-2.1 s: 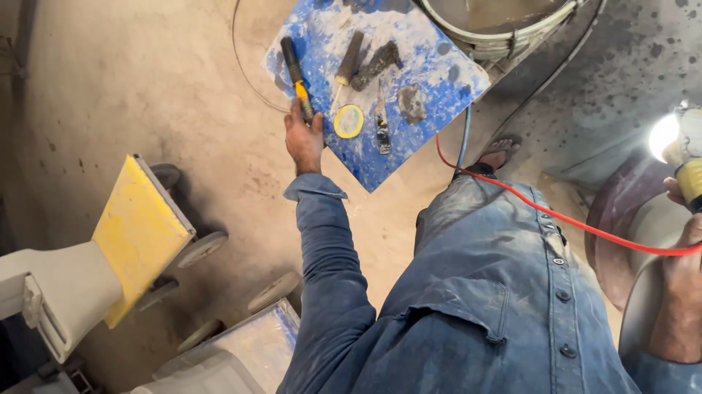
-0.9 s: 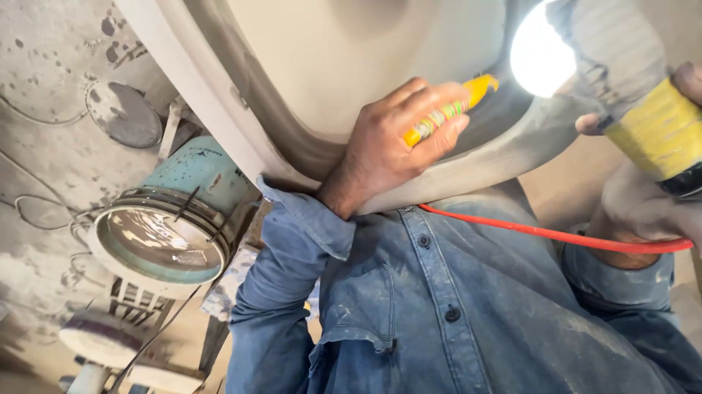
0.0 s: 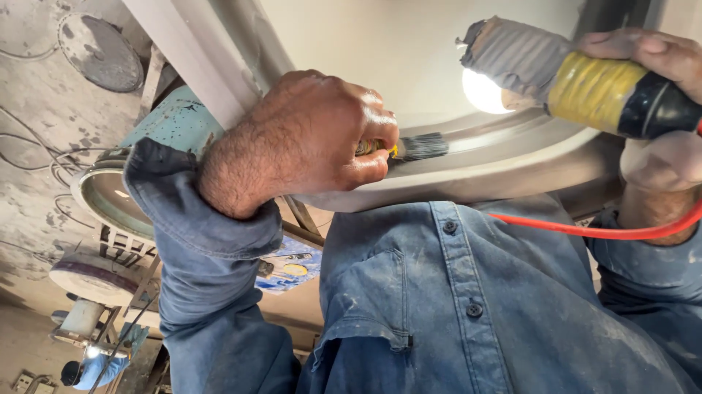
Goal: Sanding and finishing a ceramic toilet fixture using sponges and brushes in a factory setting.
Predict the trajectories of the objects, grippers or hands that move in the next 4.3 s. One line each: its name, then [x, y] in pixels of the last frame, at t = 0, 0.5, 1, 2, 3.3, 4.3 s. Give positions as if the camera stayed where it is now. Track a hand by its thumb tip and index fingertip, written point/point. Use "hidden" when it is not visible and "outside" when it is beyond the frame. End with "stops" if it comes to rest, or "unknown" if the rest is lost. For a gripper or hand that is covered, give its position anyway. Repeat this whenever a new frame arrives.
yellow-handled brush with black bristles: [393, 150] [377, 186] [250, 330] outside outside outside
yellow-taped work lamp with red cord: [570, 82] [577, 91] [561, 100] [343, 263] [300, 164] outside
blue air blow gun with hose: hidden hidden hidden hidden [341, 221] [119, 62]
left hand: [383, 162]/[384, 144] [373, 168]/[359, 139] [397, 128]/[391, 118] [243, 321]/[236, 315] [355, 220]/[358, 217] [140, 52]/[109, 60]
right hand: [669, 162]/[647, 50] [675, 142]/[628, 72] [658, 164]/[631, 78] [408, 317]/[385, 255] [387, 238]/[355, 151] outside

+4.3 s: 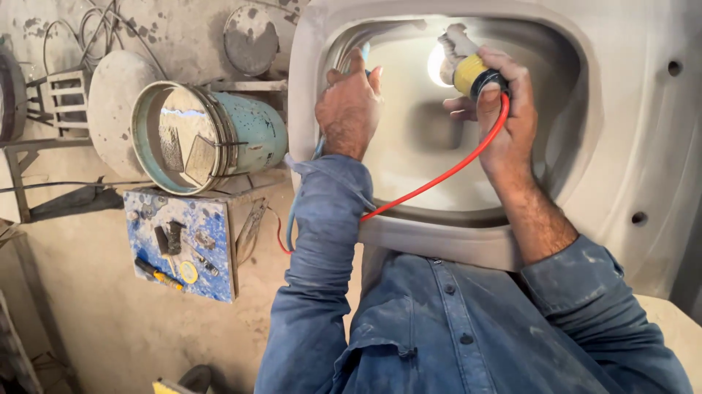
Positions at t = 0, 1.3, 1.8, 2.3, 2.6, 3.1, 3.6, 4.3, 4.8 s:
yellow-taped work lamp with red cord: [466, 68] [437, 85] [432, 88] [430, 90] [425, 95] [409, 116] [532, 138] [548, 232] [538, 241]
blue air blow gun with hose: [360, 57] [349, 58] [347, 63] [350, 54] [341, 75] [232, 148] [348, 91] [427, 108] [426, 97]
left hand: [379, 69]/[352, 48] [367, 82]/[346, 45] [371, 75]/[345, 50] [376, 59]/[348, 39] [363, 83]/[337, 61] [209, 155]/[246, 134] [425, 118]/[403, 117] [426, 158]/[422, 146] [417, 141]/[420, 129]
right hand: [493, 87]/[488, 64] [436, 113]/[445, 80] [431, 118]/[439, 85] [429, 119]/[437, 87] [420, 125]/[430, 91] [411, 152]/[417, 118] [533, 186]/[553, 153] [574, 277]/[566, 230] [560, 293]/[548, 241]

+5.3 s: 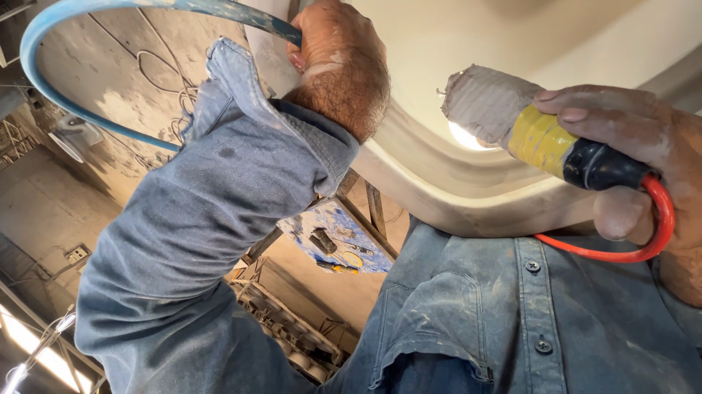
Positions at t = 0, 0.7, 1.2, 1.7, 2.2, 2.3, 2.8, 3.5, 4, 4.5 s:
yellow-taped work lamp with red cord: [534, 134] [517, 120] [510, 97] [501, 92] [476, 69] [472, 60] [440, 27] [471, 42] [497, 61] [497, 77]
blue air blow gun with hose: [302, 38] [316, 87] [329, 103] [332, 103] [338, 107] [339, 103] [351, 108] [329, 96] [287, 55] [272, 38]
left hand: [341, 92]/[328, 80] [383, 115]/[373, 117] [390, 131]/[385, 129] [398, 126]/[393, 128] [404, 129]/[399, 130] [405, 127]/[398, 131] [412, 124]/[410, 128] [376, 113]/[373, 119] [350, 87]/[344, 86] [335, 70]/[333, 64]
right hand: [600, 224]/[569, 115] [583, 222]/[558, 100] [586, 201]/[559, 73] [548, 194]/[542, 70] [524, 163]/[528, 51] [523, 154]/[528, 42] [476, 116]/[495, 16] [532, 131]/[527, 27] [565, 152]/[541, 59] [575, 184]/[530, 62]

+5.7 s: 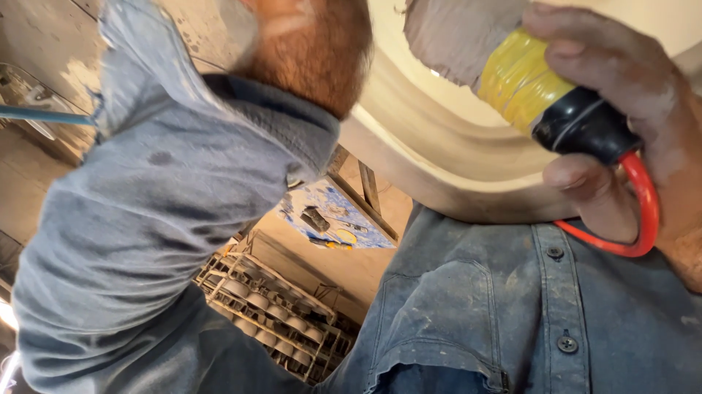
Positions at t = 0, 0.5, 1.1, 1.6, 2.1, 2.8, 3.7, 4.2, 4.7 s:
yellow-taped work lamp with red cord: [518, 74] [544, 36] [517, 139] [439, 31] [478, 57] [549, 103] hidden hidden hidden
blue air blow gun with hose: hidden hidden [150, 135] [400, 121] [376, 118] [376, 118] [376, 118] hidden hidden
small gray sanding pad: [338, 210] [338, 210] [338, 210] [338, 210] [338, 210] [308, 216] [388, 124] [381, 119] [290, 146]
right hand: [538, 175]/[564, 56] [589, 147]/[628, 12] [539, 275]/[617, 166] [577, 177]/[555, 75] unknown

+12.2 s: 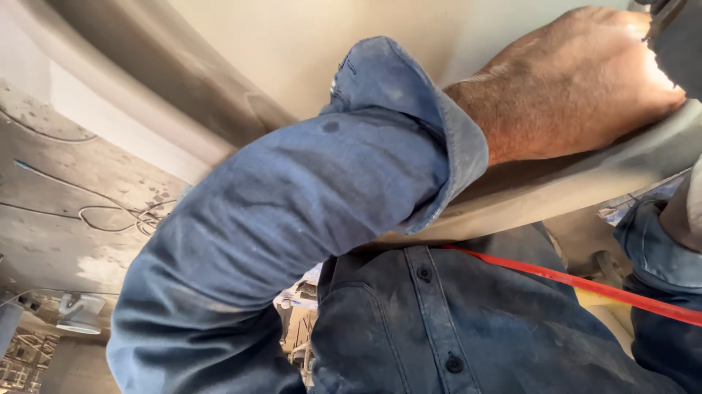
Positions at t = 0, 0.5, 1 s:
left hand: [652, 104]/[645, 108] [594, 133]/[589, 126] [475, 176]/[475, 165]

